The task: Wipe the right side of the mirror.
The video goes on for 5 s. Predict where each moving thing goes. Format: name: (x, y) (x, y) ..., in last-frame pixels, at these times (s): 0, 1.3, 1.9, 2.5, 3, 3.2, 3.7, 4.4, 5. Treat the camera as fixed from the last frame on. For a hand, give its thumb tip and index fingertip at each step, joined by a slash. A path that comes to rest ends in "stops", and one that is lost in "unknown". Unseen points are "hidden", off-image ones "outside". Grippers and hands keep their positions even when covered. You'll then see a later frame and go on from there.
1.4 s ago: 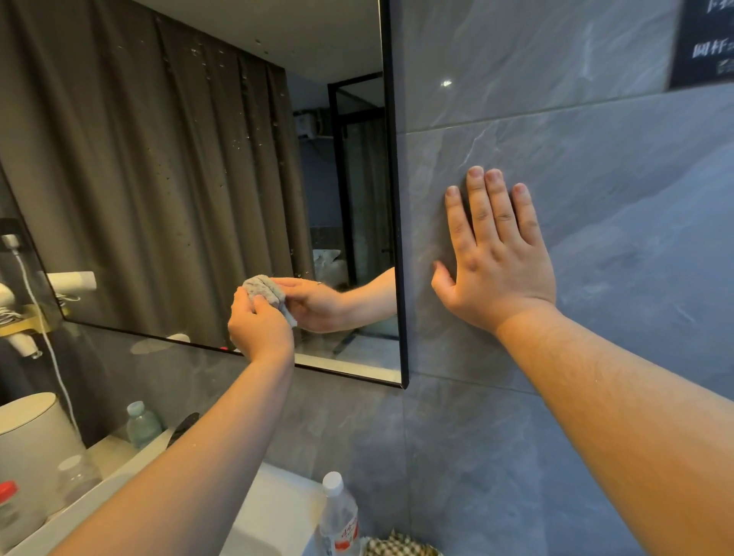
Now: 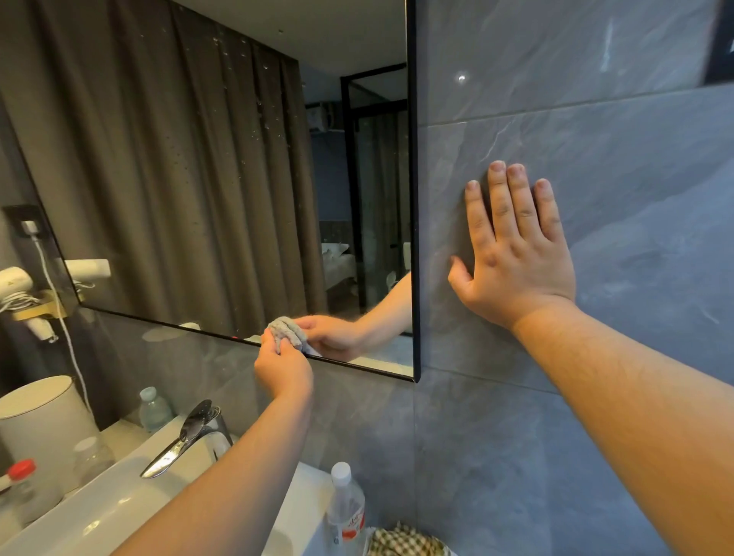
gray dotted cleaning cloth: (284, 335) (322, 370) (356, 421) (373, 453) (358, 476) (351, 485) (283, 333) (292, 333) (348, 334)
left hand: (282, 342)/(267, 330) (315, 371)/(316, 359) (339, 388)/(353, 406) (340, 409)/(320, 431) (376, 438)/(383, 433) (364, 454)/(370, 425) (280, 333)/(272, 337) (306, 344)/(296, 339) (370, 365)/(362, 327)
right hand: (458, 250)/(481, 175) (459, 251)/(482, 176) (360, 445)/(353, 417) (393, 386)/(415, 422) (378, 406)/(363, 442) (366, 395)/(367, 391) (494, 280)/(481, 253) (490, 280)/(481, 247) (488, 282)/(480, 246)

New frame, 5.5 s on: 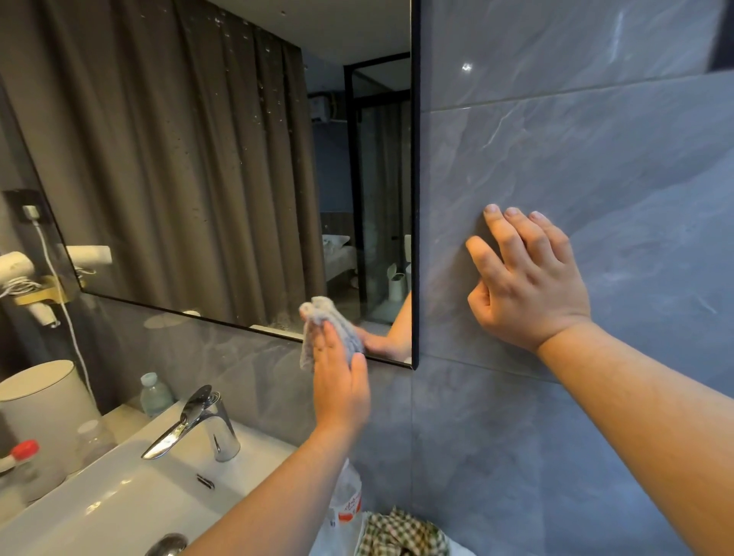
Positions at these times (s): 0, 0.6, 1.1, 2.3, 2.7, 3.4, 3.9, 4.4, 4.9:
gray dotted cleaning cloth: (321, 330) (283, 294) (371, 285) (264, 216) (273, 201) (318, 169) (304, 159) (364, 147) (302, 150)
left hand: (351, 349)/(321, 316) (309, 296)/(282, 276) (395, 311)/(400, 285) (282, 211)/(257, 187) (300, 201)/(278, 176) (355, 183)/(330, 137) (347, 160)/(294, 130) (420, 188)/(402, 124) (353, 175)/(321, 127)
right hand: (486, 269)/(480, 235) (486, 269)/(482, 234) (486, 270)/(481, 233) (473, 128)/(468, 66) (470, 130)/(469, 58) (469, 129)/(465, 61) (457, 138)/(466, 61) stops

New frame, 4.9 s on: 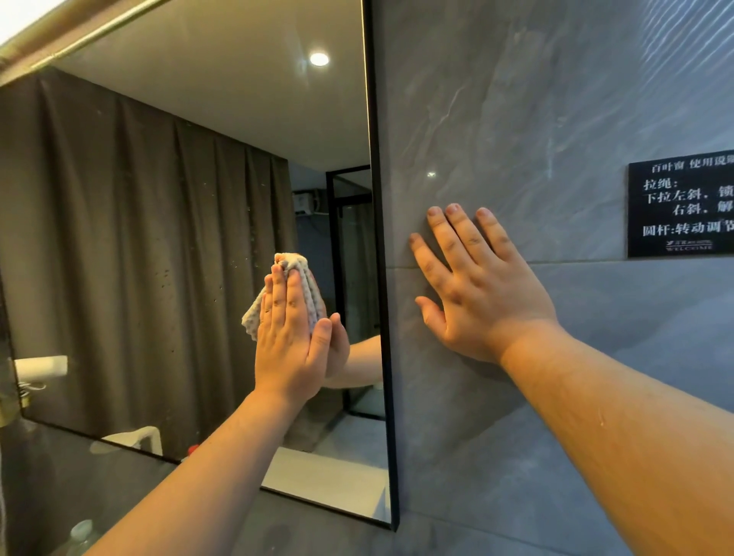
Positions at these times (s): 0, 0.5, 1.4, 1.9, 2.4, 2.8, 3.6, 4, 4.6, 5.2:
gray dotted cleaning cloth: (275, 295) (213, 324) (330, 257) (261, 230) (239, 246) (237, 247) (295, 205) (288, 194) (203, 254) (252, 175)
left hand: (325, 315)/(295, 273) (251, 314)/(208, 293) (390, 290)/(369, 236) (311, 244)/(279, 206) (284, 244)/(244, 217) (280, 253)/(245, 218) (352, 225)/(326, 178) (337, 219)/(317, 170) (218, 234)/(180, 219) (297, 188)/(277, 151)
right hand: (421, 293)/(424, 229) (422, 293)/(425, 228) (420, 296)/(425, 231) (422, 293)/(427, 230) (421, 291)/(428, 237) (405, 188)/(420, 127) stops

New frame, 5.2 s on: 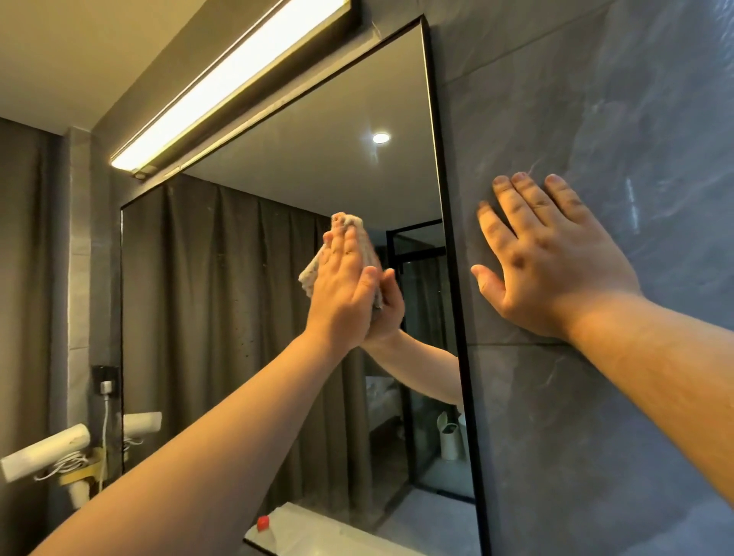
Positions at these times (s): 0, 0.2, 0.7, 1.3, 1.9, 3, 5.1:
gray dotted cleaning cloth: (330, 254) (391, 250) (359, 198) (272, 260) (302, 192) (365, 105) (283, 140)
left hand: (372, 264)/(352, 231) (445, 281)/(430, 226) (414, 213)/(389, 168) (294, 242)/(265, 225) (348, 181)/(307, 156) (395, 76)/(387, 46) (294, 105)/(279, 100)
right hand: (477, 262)/(495, 201) (476, 263)/(493, 201) (477, 263)/(495, 204) (478, 264)/(496, 208) (477, 266)/(496, 210) (473, 131)/(495, 77) (457, 129)/(478, 75)

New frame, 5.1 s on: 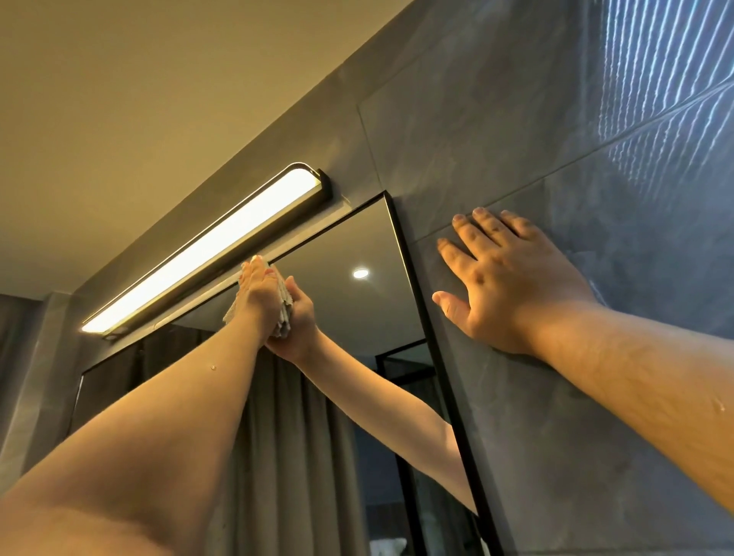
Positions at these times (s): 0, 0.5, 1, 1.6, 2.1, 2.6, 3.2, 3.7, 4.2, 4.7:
gray dotted cleaning cloth: (262, 296) (295, 273) (336, 245) (366, 274) (383, 347) (368, 268) (373, 352) (320, 290) (259, 382) (326, 327)
right hand: (435, 287)/(443, 234) (437, 289)/(453, 244) (438, 290)/(456, 245) (436, 291)/(445, 234) (444, 307)/(460, 254) (452, 310)/(465, 259) (451, 308)/(462, 254) (452, 307)/(461, 252) (452, 309)/(465, 259) (452, 310)/(467, 257)

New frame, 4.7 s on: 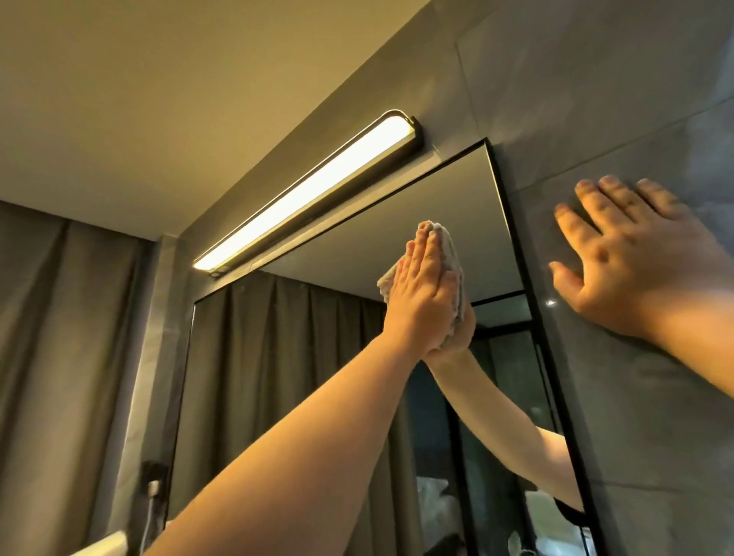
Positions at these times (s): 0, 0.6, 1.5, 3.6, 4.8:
gray dotted cleaning cloth: (417, 273) (327, 333) (348, 289) (406, 356) (327, 318)
left hand: (446, 267)/(433, 231) (327, 321)/(308, 302) (356, 271)/(336, 254) (429, 362)/(414, 317) (328, 301)/(312, 288)
right hand: (554, 262)/(574, 209) (556, 260)/(575, 206) (555, 261)/(573, 207) (560, 312)/(585, 248) (557, 314)/(584, 245)

